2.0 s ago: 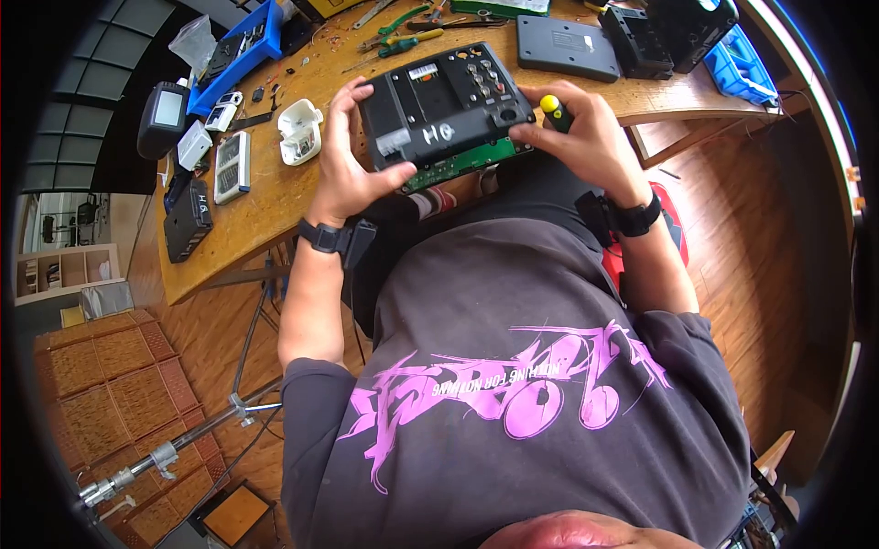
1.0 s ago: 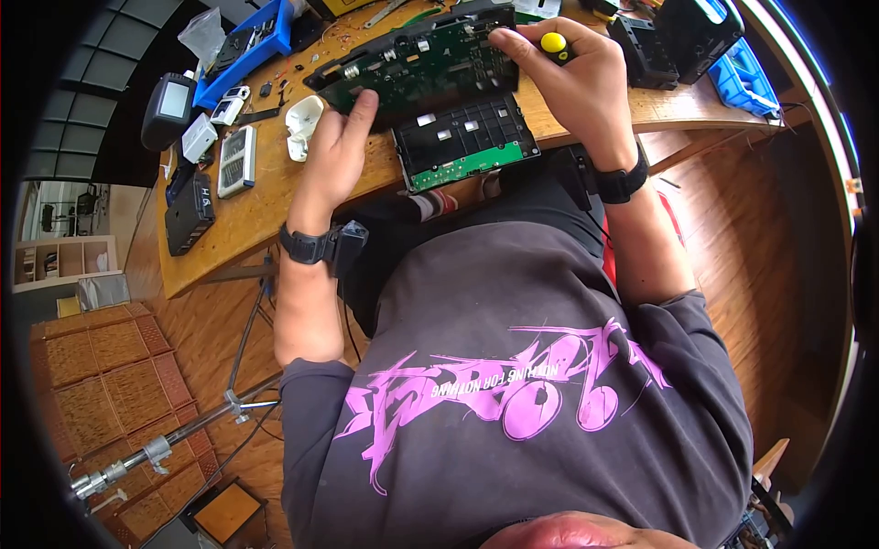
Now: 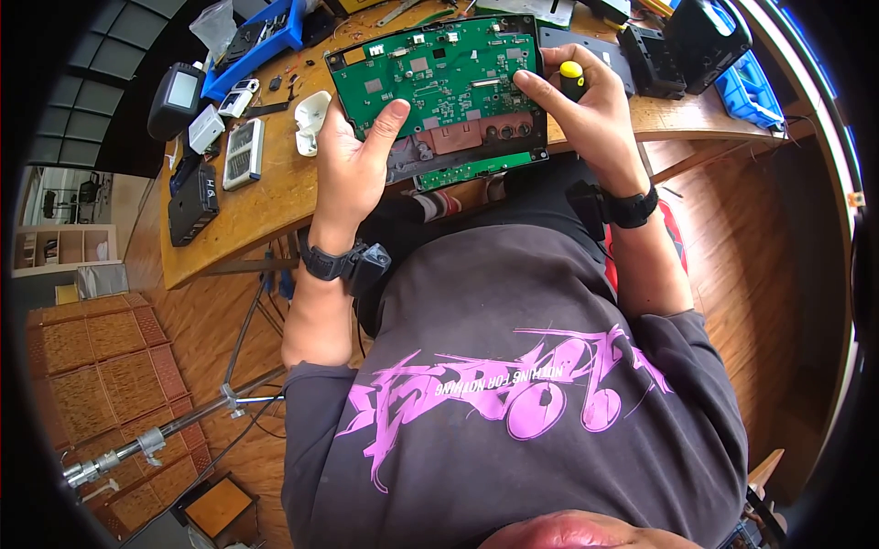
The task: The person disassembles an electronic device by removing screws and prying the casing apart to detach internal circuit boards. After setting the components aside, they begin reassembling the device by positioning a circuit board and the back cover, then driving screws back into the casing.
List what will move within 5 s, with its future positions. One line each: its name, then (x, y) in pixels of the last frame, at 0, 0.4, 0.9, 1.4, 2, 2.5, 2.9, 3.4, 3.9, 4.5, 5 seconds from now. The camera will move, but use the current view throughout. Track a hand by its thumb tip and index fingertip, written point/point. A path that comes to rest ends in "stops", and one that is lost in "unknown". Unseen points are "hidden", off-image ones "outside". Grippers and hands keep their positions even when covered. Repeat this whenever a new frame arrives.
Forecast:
black casing half with large green circuit board: (439, 96) (439, 90) (415, 48) (425, 56) (402, 40) (407, 40) (420, 48) (445, 65) (430, 66) (419, 55) (447, 118)
green and yellow screwdriver: (571, 80) (573, 79) (607, 81) (610, 83) (622, 86) (625, 88) (626, 88) (636, 90) (632, 101) (627, 105) (633, 109)
left hand: (403, 102)/(392, 82) (395, 88)/(391, 73) (360, 51)/(361, 38) (364, 52)/(366, 43) (344, 42)/(348, 35) (351, 37)/(358, 30) (356, 48)/(367, 45) (368, 65)/(390, 60) (373, 58)/(385, 50) (375, 77)/(369, 65) (389, 114)/(398, 100)
right hand: (516, 77)/(529, 64) (528, 67)/(530, 57) (567, 66)/(567, 66) (570, 65)/(569, 70) (583, 68)/(580, 71) (588, 69)/(584, 73) (590, 71)/(585, 75) (603, 64)/(597, 66) (635, 53)/(611, 63) (648, 57)/(617, 64) (686, 57)/(637, 86)

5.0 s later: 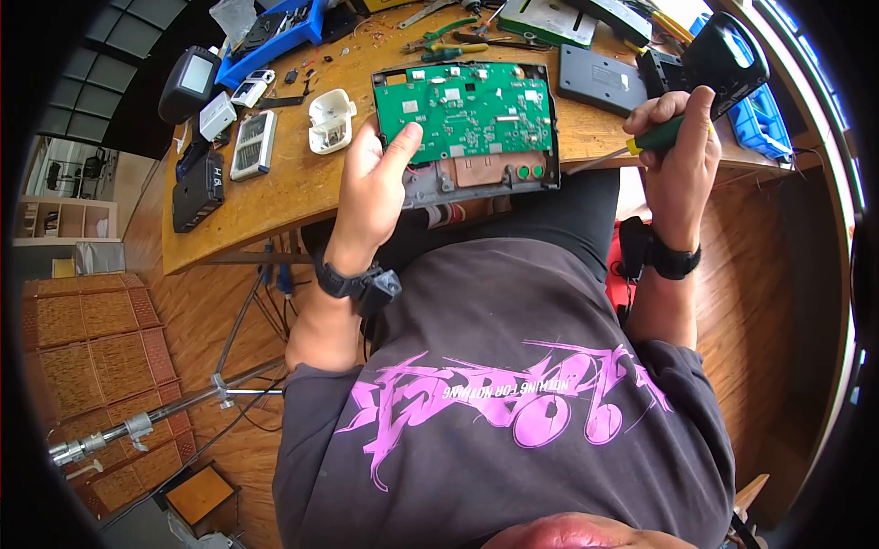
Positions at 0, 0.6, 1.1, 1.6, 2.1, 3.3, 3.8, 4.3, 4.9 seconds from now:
black casing half with large green circuit board: (467, 130) (472, 151) (471, 151) (434, 113) (421, 118) (409, 118) (406, 122) (403, 127) (412, 52)
green and yellow screwdriver: (651, 139) (573, 140) (566, 131) (545, 142) (524, 140) (516, 115) (510, 121) (498, 132) (459, 20)
left hand: (409, 121)/(419, 107) (436, 153)/(434, 138) (440, 162)/(430, 150) (415, 155)/(389, 125) (399, 157)/(379, 131) (385, 152)/(366, 132) (382, 154)/(361, 134) (383, 158)/(363, 138) (391, 52)/(379, 49)
right hand: (708, 93)/(658, 116) (613, 130)/(589, 124) (588, 103)/(585, 116) (548, 125)/(549, 176) (522, 157)/(531, 132) (501, 127)/(531, 125) (501, 123)/(521, 127) (486, 145)/(503, 126) (467, 16)/(510, 29)

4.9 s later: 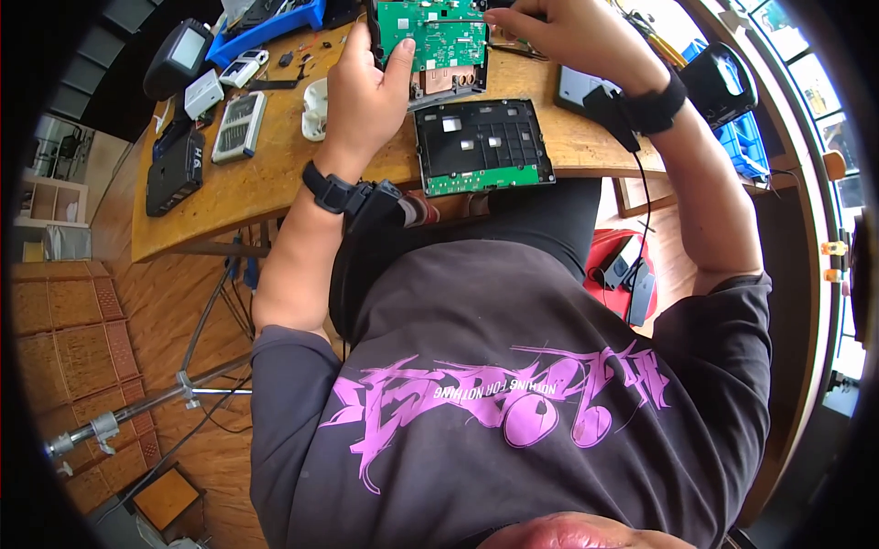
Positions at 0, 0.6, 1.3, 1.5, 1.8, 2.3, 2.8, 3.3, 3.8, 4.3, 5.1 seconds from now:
black casing half with large green circuit board: (431, 44) (455, 51) (464, 65) (465, 64) (462, 62) stops
green and yellow screwdriver: (492, 19) outside outside outside outside (443, 7) (438, 15) (434, 17) (438, 15) (434, 13) (433, 9)
left hand: (415, 40)/(400, 35) (423, 38)/(423, 38) (429, 51)/(410, 54) (426, 52)/(408, 53) (428, 55)/(408, 54) (445, 26)/(447, 18) (443, 19)/(449, 15) (437, 23)/(440, 19) (441, 25)/(441, 23) (439, 24)/(433, 27) (444, 27)/(429, 29)
right hand: (503, 17)/(537, 36) outside outside outside outside outside outside outside outside stops

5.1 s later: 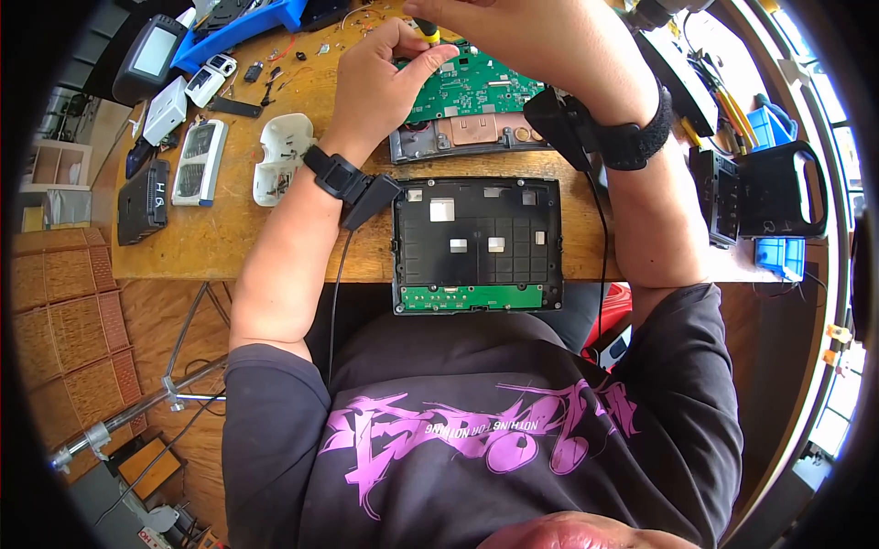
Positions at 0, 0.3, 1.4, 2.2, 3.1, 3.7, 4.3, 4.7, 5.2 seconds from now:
left hand: (451, 54)/(429, 53) (441, 60)/(436, 49) (431, 73)/(427, 62) (445, 56)/(447, 56) (450, 56)/(431, 48) (441, 52)/(428, 48) (440, 59)/(430, 39) (437, 53)/(425, 28) (439, 64)/(427, 23)
right hand: outside outside outside outside outside (425, 12)/outside (426, 7)/outside (435, 18)/outside (434, 16)/(452, 5)

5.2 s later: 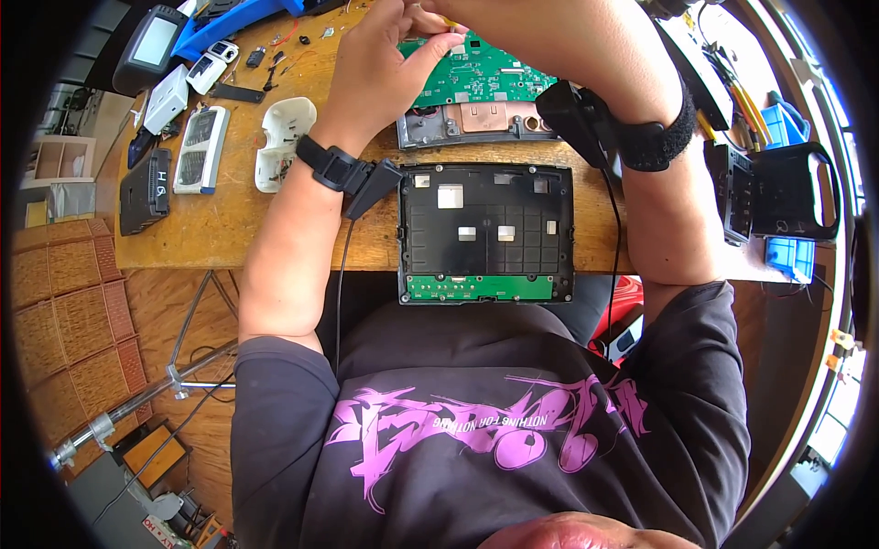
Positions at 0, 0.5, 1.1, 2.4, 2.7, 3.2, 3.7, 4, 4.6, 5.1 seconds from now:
green and yellow screwdriver: (448, 22) (486, 8) (481, 19) outside outside outside outside outside outside outside
left hand: (448, 46)/(435, 4) (448, 58)/(449, 50) (455, 49)/(448, 44) (451, 54)/(433, 56) (452, 54)/(463, 39) (452, 56)/(461, 47) (447, 65)/(444, 50) (432, 73)/(435, 57) (437, 67)/(436, 57) (327, 120)/(320, 116)

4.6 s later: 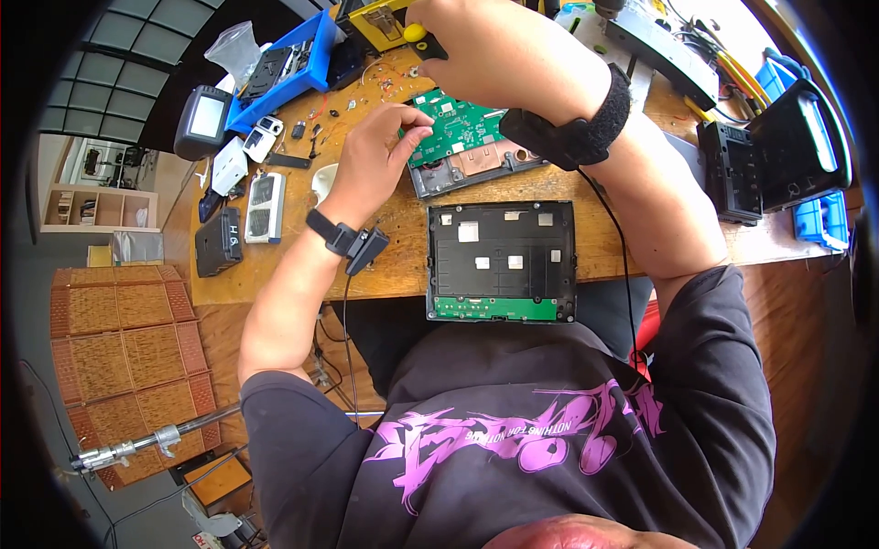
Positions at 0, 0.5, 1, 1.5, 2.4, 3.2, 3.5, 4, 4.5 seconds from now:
green and yellow screwdriver: (427, 45) (439, 55) (418, 64) (421, 80) (459, 67) (492, 48) (501, 46) (453, 44) (413, 68)
left hand: (426, 129)/(424, 121) (354, 183)/(348, 181) (348, 212)/(342, 204) (356, 216)/(354, 209) (415, 113)/(410, 106) (438, 117)/(438, 112) (438, 115)/(439, 108) (416, 101)/(422, 82) (411, 114)/(413, 99)
right hand: (443, 49)/(444, 43) (437, 46)/(438, 25) (412, 70)/(411, 23) (418, 67)/(413, 21) (455, 21)/outside outside outside (454, 10)/outside (409, 67)/(411, 45)

